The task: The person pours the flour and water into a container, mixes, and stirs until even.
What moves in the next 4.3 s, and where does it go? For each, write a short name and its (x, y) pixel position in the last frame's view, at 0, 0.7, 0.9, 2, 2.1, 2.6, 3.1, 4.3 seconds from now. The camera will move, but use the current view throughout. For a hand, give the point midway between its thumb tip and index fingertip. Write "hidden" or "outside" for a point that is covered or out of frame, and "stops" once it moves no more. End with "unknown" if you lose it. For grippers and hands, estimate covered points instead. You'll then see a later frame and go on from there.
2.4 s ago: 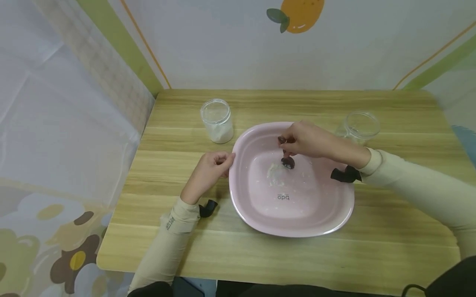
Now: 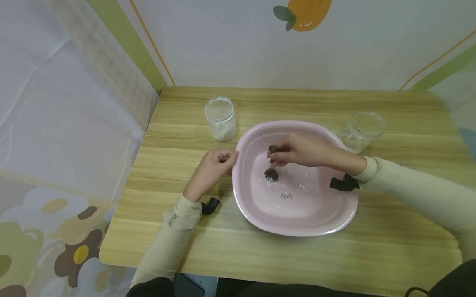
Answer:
small dark brown spoon: (272, 165) (281, 149) (289, 151) (292, 145) (294, 146) (285, 149) (285, 153) (289, 159)
right hand: (269, 160) (277, 146) (281, 147) (284, 143) (286, 145) (280, 146) (279, 148) (280, 152)

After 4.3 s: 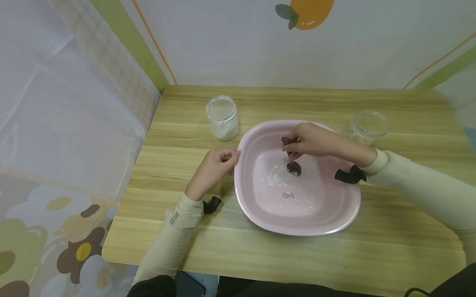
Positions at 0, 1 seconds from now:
small dark brown spoon: (291, 158) (277, 170)
right hand: (282, 152) (272, 170)

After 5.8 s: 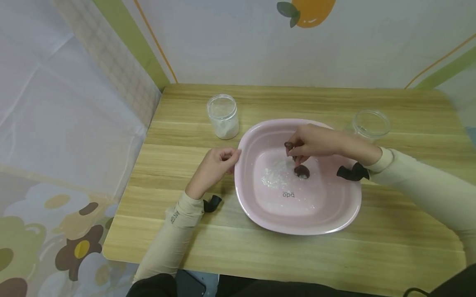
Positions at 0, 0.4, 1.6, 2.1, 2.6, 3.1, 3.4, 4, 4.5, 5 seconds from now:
small dark brown spoon: (297, 163) (291, 152) (293, 153) (288, 167) (282, 146) (275, 154) (275, 174) (287, 150) (278, 165) (295, 155)
right hand: (285, 156) (284, 146) (285, 151) (280, 161) (275, 147) (270, 157) (271, 170) (281, 147) (276, 158) (286, 149)

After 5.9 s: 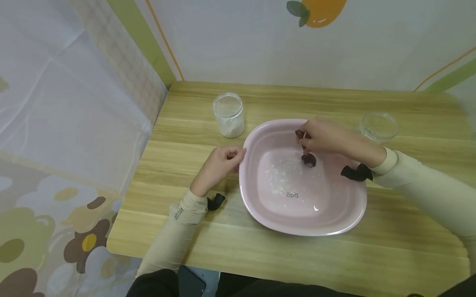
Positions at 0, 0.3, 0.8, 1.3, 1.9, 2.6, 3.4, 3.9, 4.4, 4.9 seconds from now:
small dark brown spoon: (306, 151) (297, 174) (280, 170) (292, 155) (305, 148) (305, 147) (296, 145) (305, 154) (306, 154) (309, 150)
right hand: (296, 145) (288, 167) (276, 163) (287, 144) (297, 141) (296, 142) (288, 141) (294, 149) (294, 149) (297, 146)

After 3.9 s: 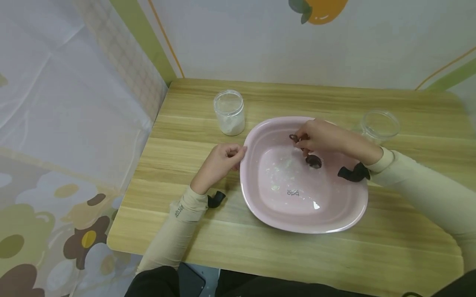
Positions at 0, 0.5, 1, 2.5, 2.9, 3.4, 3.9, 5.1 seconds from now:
small dark brown spoon: (306, 153) (307, 153) (310, 149) (282, 145) (273, 165) (281, 164) (294, 148) (289, 156)
right hand: (294, 147) (294, 148) (298, 144) (279, 142) (273, 161) (278, 158) (290, 140) (285, 150)

